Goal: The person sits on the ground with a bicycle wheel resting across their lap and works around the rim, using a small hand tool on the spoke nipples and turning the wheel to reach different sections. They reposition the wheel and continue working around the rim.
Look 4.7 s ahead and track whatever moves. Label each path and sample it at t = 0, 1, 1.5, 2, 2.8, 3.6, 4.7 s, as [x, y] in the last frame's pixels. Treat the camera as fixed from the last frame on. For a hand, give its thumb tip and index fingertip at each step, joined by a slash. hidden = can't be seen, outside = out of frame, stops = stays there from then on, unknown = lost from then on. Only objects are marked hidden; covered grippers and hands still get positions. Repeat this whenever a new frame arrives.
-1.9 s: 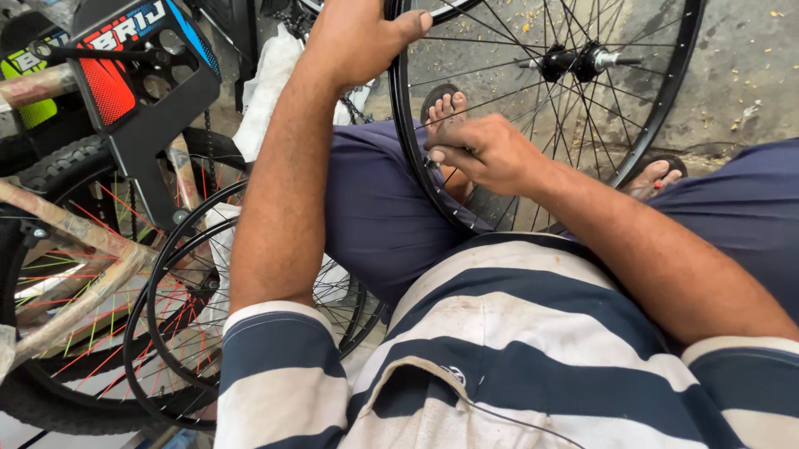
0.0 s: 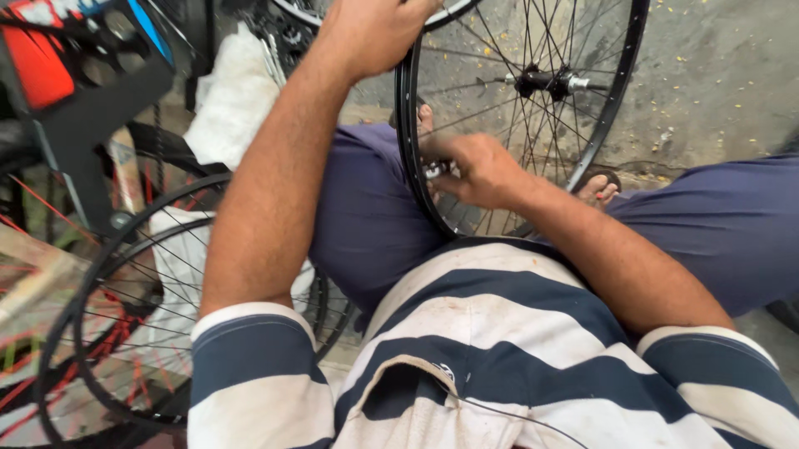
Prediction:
black spoked bicycle wheel: [534, 84] [530, 87] [525, 87] [519, 84] [510, 81] [505, 80] [529, 82]
round silver spoke wrench: [437, 170] [416, 175] [409, 175] [397, 127] [389, 131] [378, 130] [399, 152]
left hand: outside [403, 10]/[389, 11] [396, 31]/[380, 28] unknown
right hand: [433, 182]/[423, 151] [417, 189]/[418, 161] [413, 185]/[402, 155] [400, 141]/[404, 123] [394, 157]/[378, 117] [384, 136]/[381, 129] [413, 153]/[404, 130]

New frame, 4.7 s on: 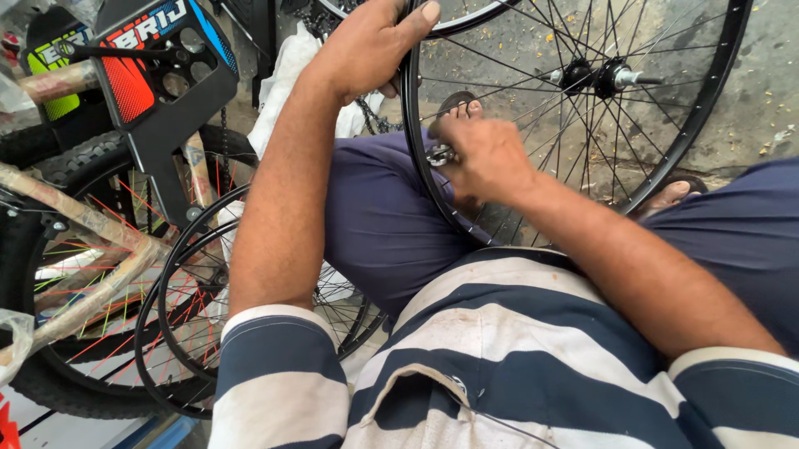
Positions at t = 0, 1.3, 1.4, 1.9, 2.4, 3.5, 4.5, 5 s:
round silver spoke wrench: [438, 155] [439, 156] [436, 156] [437, 153] [451, 191] [452, 165] stops
left hand: [432, 11]/[420, 34] [425, 18]/[413, 43] [424, 19]/[414, 43] [424, 22]/[417, 42] [436, 12]/[416, 8] [444, 62]/[423, 69] [445, 56]/[422, 77] [442, 59]/[425, 77]
right hand: [453, 156]/[443, 132] [436, 168]/[442, 138] [440, 165]/[436, 134] [447, 176]/[430, 132] [453, 199]/[449, 183] [459, 180]/[449, 146] [461, 178]/[456, 145] [461, 188]/[449, 146]

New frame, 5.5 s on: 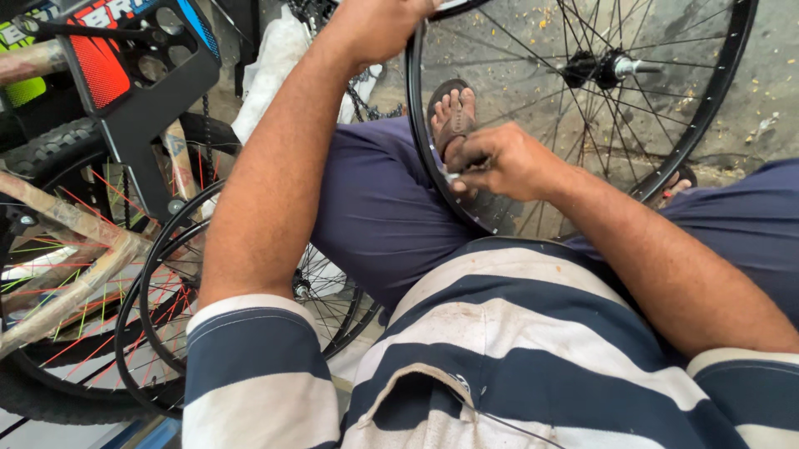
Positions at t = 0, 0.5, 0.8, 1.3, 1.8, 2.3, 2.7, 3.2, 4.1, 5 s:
round silver spoke wrench: [452, 178] [443, 134] [447, 138] stops
left hand: outside/[420, 3] [440, 47]/[427, 47] [440, 47]/[425, 45] [439, 49]/[425, 44] [438, 51]/[426, 50] [437, 54]/[426, 48] [438, 51]/[427, 46] outside [434, 27]/[431, 50] [446, 18]/[430, 53]
right hand: [456, 188]/[452, 170] [444, 140]/[444, 121] [450, 155]/[454, 124] [456, 155]/[447, 112] [445, 167]/[443, 145] [459, 159]/[445, 132] [452, 156]/[450, 138] [445, 153]/[441, 131] [455, 155]/[457, 132] [450, 161]/[442, 125]

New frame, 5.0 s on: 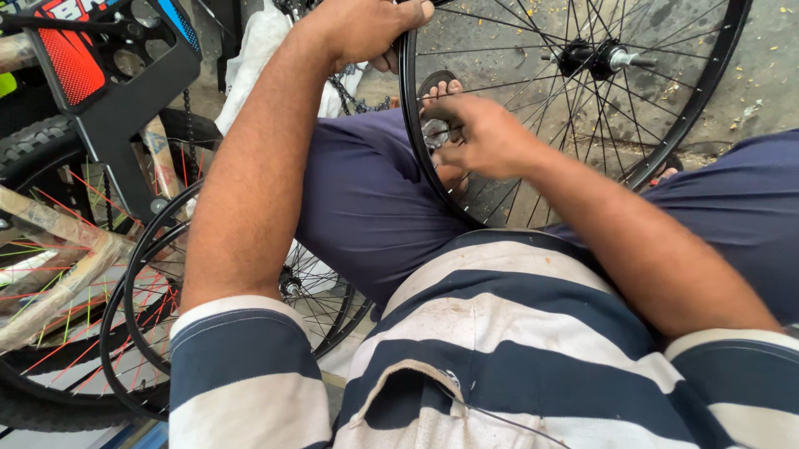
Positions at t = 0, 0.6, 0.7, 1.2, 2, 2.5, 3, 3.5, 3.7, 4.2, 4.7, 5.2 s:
round silver spoke wrench: [436, 132] [432, 137] [431, 134] [436, 137] [459, 185] [473, 159] [441, 148] stops
left hand: [429, 6]/[414, 43] [428, 8]/[415, 41] [429, 9]/[416, 40] [431, 11]/[418, 43] outside/[411, 10] [435, 22]/[411, 46] [438, 32]/[416, 47] [435, 32]/[410, 54] stops
right hand: [437, 153]/[428, 116] [443, 146]/[432, 124] [441, 151]/[441, 131] [443, 149]/[429, 114] [460, 196]/[458, 181] [476, 163]/[474, 153] [450, 154]/[444, 144] [450, 156]/[450, 134] [447, 165]/[442, 141] [446, 164]/[449, 139] [458, 160]/[449, 131] [459, 170]/[438, 131]

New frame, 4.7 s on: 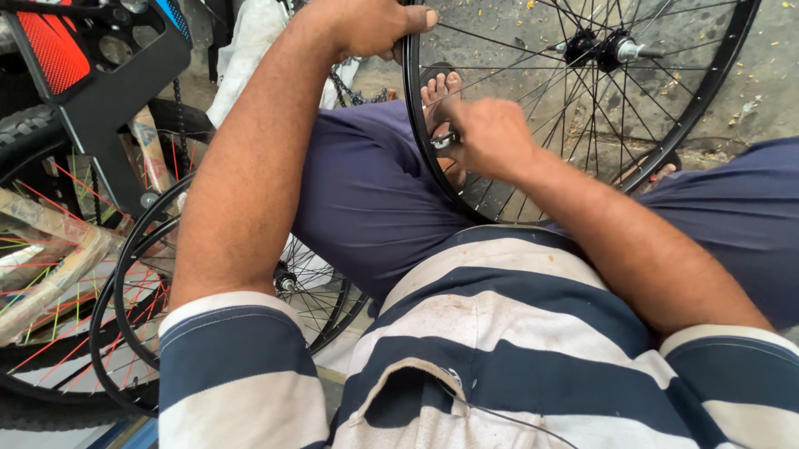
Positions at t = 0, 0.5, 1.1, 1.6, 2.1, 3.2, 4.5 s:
left hand: [435, 17]/[408, 43] [434, 16]/[410, 42] [435, 16]/[414, 40] [434, 15]/[416, 36] [429, 4]/[413, 25] [425, 26]/[415, 38] outside/[422, 20]
right hand: [457, 152]/[448, 122] [458, 162]/[437, 122] [447, 153]/[439, 118] [451, 159]/[433, 122] [442, 151]/[435, 137] [447, 153]/[445, 126] [447, 149]/[440, 128]

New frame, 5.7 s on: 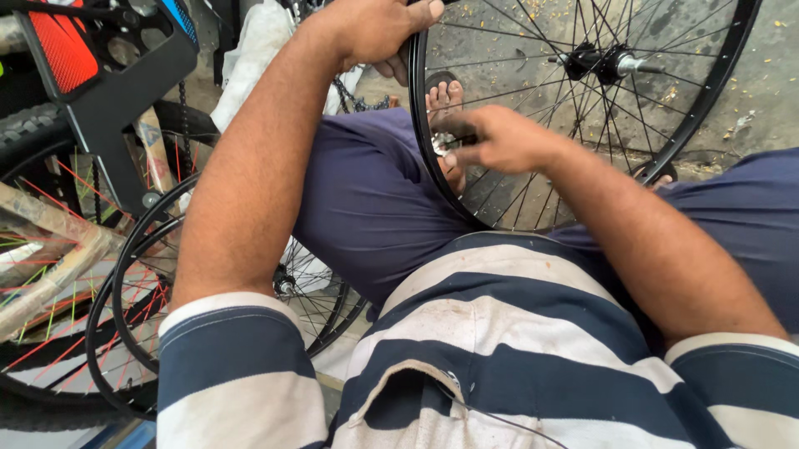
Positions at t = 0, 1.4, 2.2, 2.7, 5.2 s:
round silver spoke wrench: [443, 143] [455, 180] [452, 174] [458, 112] [459, 187]
right hand: [437, 168]/[422, 129] [458, 194]/[448, 171] [458, 180]/[454, 172] [461, 130]/[458, 109] [470, 209]/[447, 176]

